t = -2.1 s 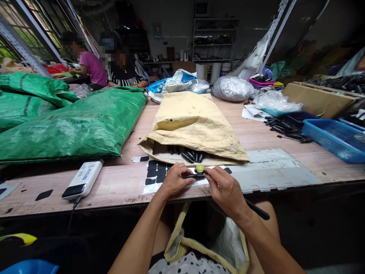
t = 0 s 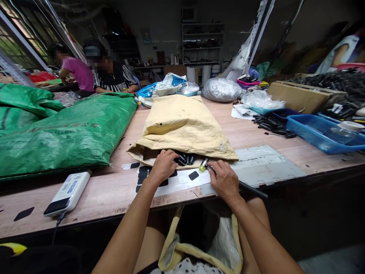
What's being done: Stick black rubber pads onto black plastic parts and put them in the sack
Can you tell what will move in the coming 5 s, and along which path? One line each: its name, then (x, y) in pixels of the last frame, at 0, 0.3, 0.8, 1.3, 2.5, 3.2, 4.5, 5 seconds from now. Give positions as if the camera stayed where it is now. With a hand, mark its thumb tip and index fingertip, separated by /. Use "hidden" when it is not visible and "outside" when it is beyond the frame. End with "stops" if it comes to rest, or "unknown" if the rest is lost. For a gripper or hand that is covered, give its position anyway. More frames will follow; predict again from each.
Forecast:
small mallet with black handle: (204, 164) (205, 164) (204, 164) (190, 171) (185, 174) (209, 164) (184, 180) (192, 177)
black plastic part: (179, 161) (179, 163) (186, 177) (183, 178) (182, 180) (180, 172) (180, 181) (184, 181)
left hand: (177, 163)/(180, 158) (178, 165)/(179, 163) (185, 181)/(184, 177) (186, 182)/(185, 178) (185, 183)/(182, 180) (186, 175)/(186, 173) (189, 184)/(188, 180) (189, 183)/(189, 178)
right hand: (212, 169)/(208, 165) (211, 169)/(208, 165) (212, 168)/(208, 164) (197, 176)/(190, 171) (192, 179)/(186, 174) (215, 172)/(211, 166) (194, 183)/(186, 176) (201, 181)/(193, 175)

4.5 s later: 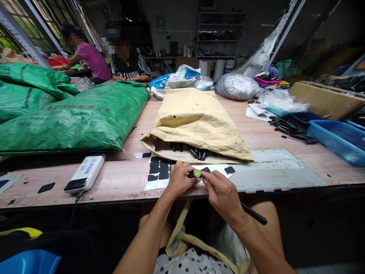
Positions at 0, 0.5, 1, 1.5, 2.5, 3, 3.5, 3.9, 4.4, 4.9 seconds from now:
small mallet with black handle: (197, 174) (205, 172) (217, 165) (205, 171) (222, 162) stops
black plastic part: (191, 175) (195, 175) (195, 173) (194, 175) (200, 174) (202, 176) (198, 176) (199, 175) hidden hidden
left hand: (200, 179)/(199, 175) (200, 178)/(200, 173) (198, 176)/(199, 172) (197, 178)/(198, 175) (198, 174)/(201, 172) (200, 172)/(199, 178) (197, 168)/(196, 181) (198, 169)/(194, 180) (219, 218)/(216, 218) (217, 199)/(221, 195)
right hand: (208, 178)/(200, 171) (215, 177)/(207, 171) (225, 173)/(219, 167) (218, 176)/(209, 169) (202, 181)/(203, 172) (200, 180)/(206, 180) (221, 172)/(220, 170) (230, 166)/(232, 169) stops

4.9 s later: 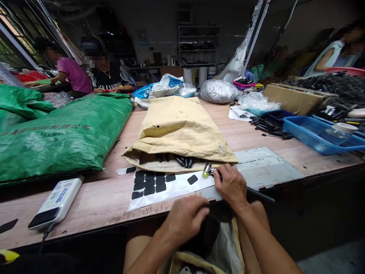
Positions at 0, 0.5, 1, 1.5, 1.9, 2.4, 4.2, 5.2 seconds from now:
small mallet with black handle: (207, 170) (207, 169) (207, 170) (193, 176) (182, 180) (193, 175) (206, 167) (206, 167)
black plastic part: hidden (180, 162) (181, 182) (180, 183) (177, 183) (182, 184) hidden hidden
left hand: (205, 208)/(209, 203) (179, 166)/(180, 163) (186, 186)/(184, 181) (184, 187)/(184, 183) (184, 187)/(181, 187) (183, 187)/(184, 183) unknown
right hand: (216, 171)/(219, 175) (216, 170)/(218, 174) (214, 174)/(216, 174) (202, 182)/(199, 175) (197, 187)/(186, 178) (205, 182)/(197, 172) (216, 173)/(210, 165) (215, 173)/(212, 167)

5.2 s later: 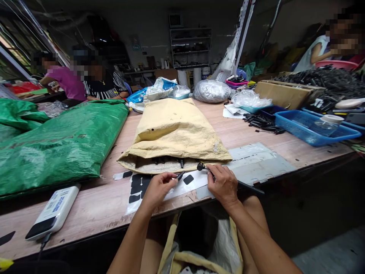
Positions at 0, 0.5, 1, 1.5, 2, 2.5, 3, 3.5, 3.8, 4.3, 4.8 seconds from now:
small mallet with black handle: (201, 167) (201, 166) (201, 166) (200, 165) (178, 181) (187, 175) (202, 166) stops
black plastic part: (179, 177) (185, 181) (178, 184) (178, 185) (174, 186) (178, 185) (180, 182) (180, 182) hidden hidden hidden
left hand: (179, 180)/(178, 178) (185, 185)/(186, 181) (178, 188)/(179, 180) (181, 188)/(181, 183) (181, 187)/(180, 187) (181, 187)/(182, 184) (177, 178)/(179, 187) (177, 178)/(176, 191) (203, 225)/(200, 231) (193, 179)/(192, 183) (183, 164)/(180, 166)
right hand: (211, 172)/(207, 166) (211, 172)/(207, 166) (211, 172)/(207, 166) (209, 174)/(203, 165) (193, 188)/(183, 179) (201, 183)/(191, 175) (212, 171)/(206, 167) stops

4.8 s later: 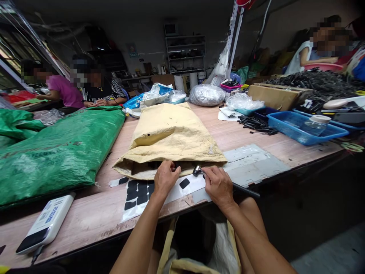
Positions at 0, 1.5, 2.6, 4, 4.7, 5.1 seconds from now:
small mallet with black handle: (197, 170) (178, 181) (196, 170) (194, 169) (182, 176) (191, 166)
black plastic part: (173, 167) (173, 187) (171, 187) (173, 189) stops
left hand: (178, 168)/(176, 170) (175, 190)/(177, 186) (170, 191)/(172, 184) (176, 191)/(175, 188) (176, 192)/(174, 192) (175, 191)/(175, 189)
right hand: (207, 174)/(202, 169) (190, 188)/(181, 179) (206, 174)/(200, 169) (204, 176)/(198, 170) (194, 183)/(185, 179) (200, 173)/(193, 168)

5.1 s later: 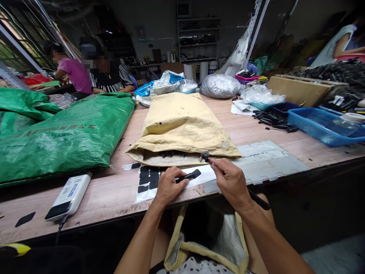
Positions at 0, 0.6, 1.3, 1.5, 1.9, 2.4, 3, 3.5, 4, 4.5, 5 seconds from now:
small mallet with black handle: (205, 157) (208, 160) (193, 172) (198, 160) (198, 162) (206, 160) stops
black plastic part: (185, 177) (184, 176) (182, 179) (184, 179) (184, 179) (188, 175) (186, 173) (191, 185) hidden hidden hidden
left hand: (186, 179)/(186, 178) (186, 178)/(186, 176) (185, 181)/(187, 179) (186, 181)/(187, 180) (185, 180)/(187, 179) (184, 174)/(187, 173) (182, 171)/(184, 174) (189, 179)/(190, 187) (209, 241)/(210, 238) (166, 152)/(164, 153) (177, 170)/(178, 167)
right hand: (214, 165)/(207, 159) (219, 165)/(213, 161) (207, 175)/(196, 169) (209, 173)/(198, 166) (210, 171)/(201, 165) (216, 163)/(210, 160) stops

